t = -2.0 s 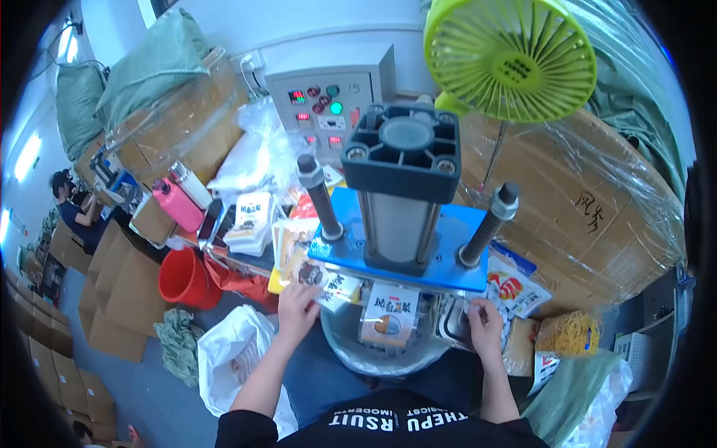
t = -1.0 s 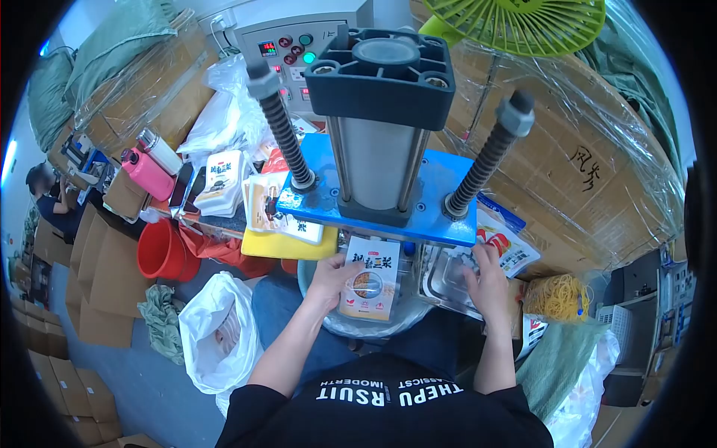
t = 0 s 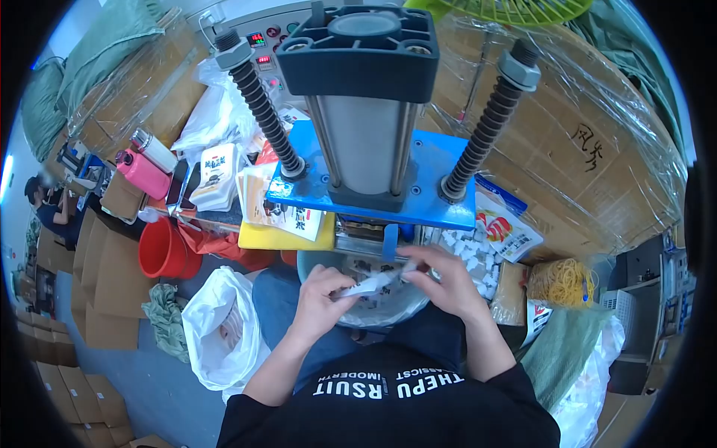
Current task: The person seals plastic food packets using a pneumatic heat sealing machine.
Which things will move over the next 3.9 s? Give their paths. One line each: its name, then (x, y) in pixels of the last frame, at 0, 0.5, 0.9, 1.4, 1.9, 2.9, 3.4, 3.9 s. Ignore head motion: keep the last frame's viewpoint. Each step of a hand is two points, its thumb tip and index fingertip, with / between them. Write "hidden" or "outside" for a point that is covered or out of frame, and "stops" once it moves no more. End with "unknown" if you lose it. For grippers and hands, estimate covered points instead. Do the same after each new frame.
printed plastic pouch: (363, 286) (367, 266) (367, 263) (367, 263) hidden hidden hidden hidden
printed plastic pouch: (282, 208) (282, 208) (282, 208) (337, 276) (371, 291) (370, 264) hidden hidden
printed plastic pouch: hidden hidden hidden (281, 205) (281, 205) (340, 261) (382, 302) (367, 265)
small white plastic spout: (409, 269) (395, 258) (384, 249) (372, 240) hidden hidden hidden hidden
small white plastic spout: hidden hidden (461, 248) (427, 273) (381, 242) hidden hidden hidden
small white plastic spout: hidden hidden hidden hidden hidden (435, 270) (394, 263) hidden
left hand: (355, 294)/(352, 285) (359, 251)/(363, 248) (294, 229)/(283, 202) (333, 282)/(330, 275) (366, 280)/(368, 276) (339, 273)/(330, 273) (373, 300)/(375, 298) (350, 246)/(351, 244)
right hand: (407, 275)/(403, 254) (460, 257)/(462, 240) (465, 253)/(467, 236) (427, 281)/(425, 264) (425, 268)/(423, 255) (433, 274)/(433, 263) (407, 273)/(412, 248) (456, 253)/(456, 246)

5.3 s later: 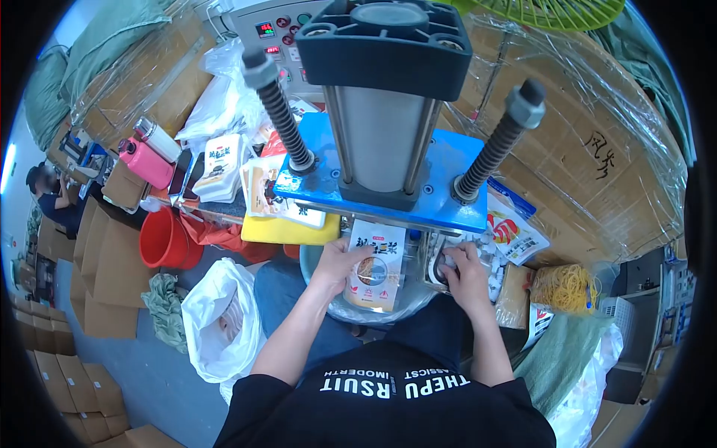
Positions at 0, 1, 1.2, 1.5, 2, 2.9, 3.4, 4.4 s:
printed plastic pouch: (288, 199) (375, 289) (379, 308) (375, 263) (372, 261) hidden hidden hidden
printed plastic pouch: hidden (291, 203) (291, 203) (291, 203) (305, 232) (374, 268) (374, 261) hidden
printed plastic pouch: hidden hidden hidden hidden hidden (288, 203) (308, 228) (390, 303)
small white plastic spout: hidden hidden hidden hidden (465, 247) (382, 225) hidden hidden
left hand: (372, 249)/(374, 246) (361, 298)/(360, 286) (375, 303)/(378, 298) (370, 247)/(373, 244) (299, 254)/(301, 238) (370, 251)/(373, 249) (304, 256)/(307, 234) (382, 306)/(382, 300)
right hand: (448, 265)/(448, 250) (402, 278)/(393, 266) (399, 281)/(395, 261) (451, 249)/(453, 235) (462, 251)/(462, 241) (454, 253)/(456, 239) (467, 249)/(467, 237) (408, 281)/(402, 271)

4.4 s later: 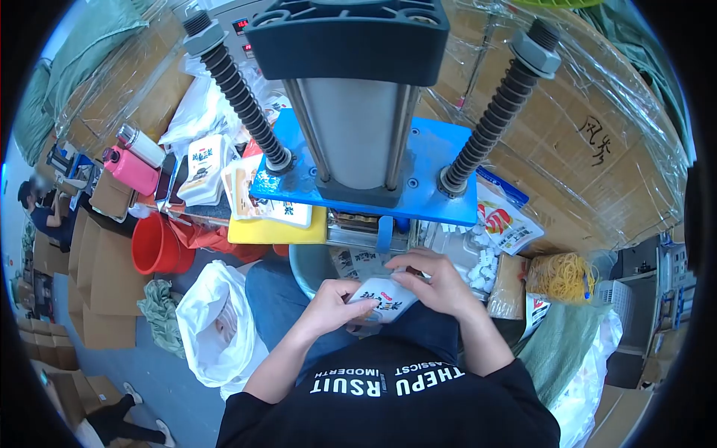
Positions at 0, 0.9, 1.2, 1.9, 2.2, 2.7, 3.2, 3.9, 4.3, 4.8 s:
printed plastic pouch: (381, 300) (361, 257) (361, 257) hidden hidden hidden hidden hidden hidden hidden
printed plastic pouch: (276, 202) (276, 202) (278, 207) (252, 197) (189, 187) (322, 245) (371, 291) (361, 265) (360, 258) (360, 258)
printed plastic pouch: hidden hidden hidden hidden (270, 197) (270, 197) (270, 197) (270, 197) (270, 197) (298, 226)
small white plastic spout: hidden hidden hidden hidden (463, 248) (410, 280) (410, 268) (367, 220) stops
left hand: (373, 304)/(373, 297) (291, 243)/(283, 216) (286, 237)/(283, 232) (280, 250)/(281, 243) (203, 205)/(200, 196) (318, 262)/(311, 260) (361, 299)/(356, 295) (356, 251)/(359, 248) (306, 221)/(291, 203) (297, 245)/(293, 234)
right hand: (397, 278)/(391, 267) (448, 248)/(454, 234) (432, 255)/(434, 245) (448, 250)/(445, 242) (462, 252)/(463, 246) (414, 280)/(412, 270) (414, 265)/(412, 255) (469, 271)/(467, 253) (448, 246)/(451, 237) (447, 257)/(457, 246)

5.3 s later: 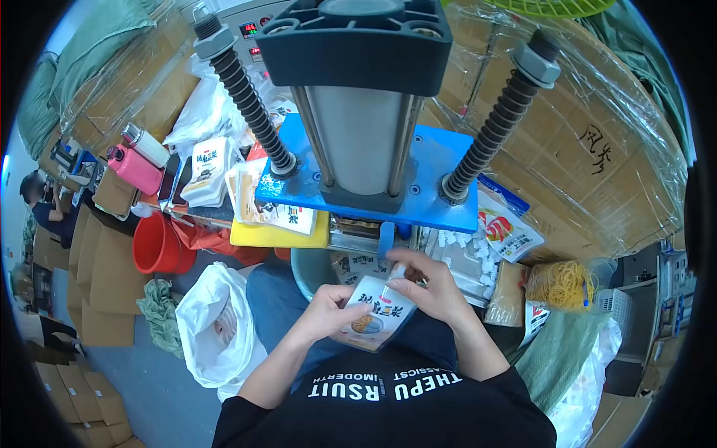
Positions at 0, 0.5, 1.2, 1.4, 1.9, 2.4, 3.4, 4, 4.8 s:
printed plastic pouch: (373, 314) (362, 267) (363, 263) hidden hidden hidden hidden hidden hidden
printed plastic pouch: (278, 207) (278, 207) (326, 264) (360, 291) (363, 269) (362, 258) hidden hidden hidden
printed plastic pouch: hidden hidden (282, 213) (282, 213) (282, 213) (292, 228) (363, 271) (362, 265) hidden
printed plastic pouch: hidden hidden hidden hidden hidden hidden (276, 203) (291, 233) (379, 307)
small white plastic spout: (398, 271) (385, 255) (368, 235) hidden hidden hidden hidden hidden hidden
small white plastic spout: hidden hidden (419, 278) (391, 282) (368, 225) hidden hidden hidden hidden
small white plastic spout: hidden hidden hidden hidden hidden (462, 251) (371, 225) hidden hidden
left hand: (370, 308)/(373, 302) (354, 253)/(358, 251) (316, 271)/(314, 263) (346, 295)/(344, 287) (360, 257)/(362, 252) (294, 246)/(288, 216) (360, 257)/(363, 252) (289, 259)/(290, 238) (370, 302)/(370, 305)
right hand: (392, 284)/(390, 261) (445, 263)/(447, 252) (422, 283)/(418, 273) (396, 287)/(389, 275) (444, 253)/(445, 232) (459, 256)/(461, 243) (447, 251)/(449, 230) (466, 240)/(462, 231) (402, 273)/(396, 259)

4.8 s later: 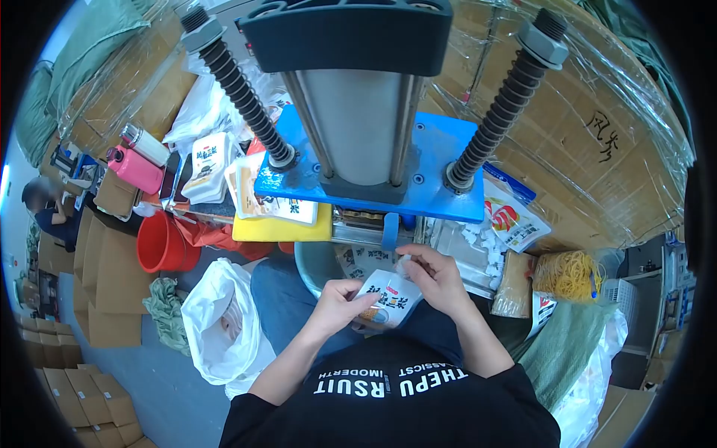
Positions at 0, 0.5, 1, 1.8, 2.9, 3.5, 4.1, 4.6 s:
printed plastic pouch: (384, 300) (383, 294) (366, 259) hidden hidden hidden hidden hidden
printed plastic pouch: (280, 199) (280, 199) (280, 199) (358, 272) (367, 255) hidden hidden hidden
printed plastic pouch: hidden hidden hidden (285, 206) (295, 224) (377, 305) (366, 253) (366, 253)
printed plastic pouch: hidden hidden hidden hidden hidden (279, 199) (279, 199) (316, 241)
small white plastic spout: hidden hidden (465, 237) (408, 259) hidden hidden hidden hidden
small white plastic spout: hidden hidden hidden hidden (457, 237) (394, 263) hidden hidden
left hand: (376, 295)/(375, 298) (375, 287)/(376, 287) (358, 240)/(360, 240) (352, 282)/(349, 273) (287, 243)/(288, 230) (371, 301)/(375, 296) (324, 223)/(317, 219) (316, 256)/(312, 245)
right hand: (407, 265)/(401, 250) (412, 260)/(412, 233) (464, 244)/(464, 231) (411, 263)/(403, 247) (456, 240)/(453, 237) (392, 276)/(388, 252) (460, 237)/(459, 229) (436, 259)/(431, 250)

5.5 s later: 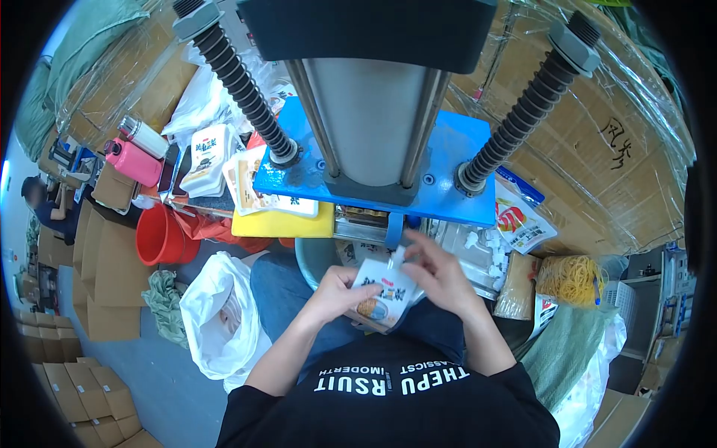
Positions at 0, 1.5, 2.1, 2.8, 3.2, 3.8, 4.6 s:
printed plastic pouch: (278, 194) (378, 303) (373, 259) (371, 248) hidden hidden hidden
printed plastic pouch: hidden (278, 192) (278, 192) (295, 221) (362, 264) (383, 300) (365, 256)
left hand: (376, 289)/(378, 284) (372, 303)/(369, 301) (366, 240)/(369, 235) (291, 249)/(291, 231) (347, 281)/(344, 272) (378, 299)/(374, 296) (294, 213)/(280, 193)
right hand: (409, 268)/(406, 243) (399, 278)/(393, 260) (471, 270)/(471, 253) (475, 251)/(473, 234) (419, 267)/(415, 245) (414, 270)/(403, 254) (466, 251)/(466, 236)

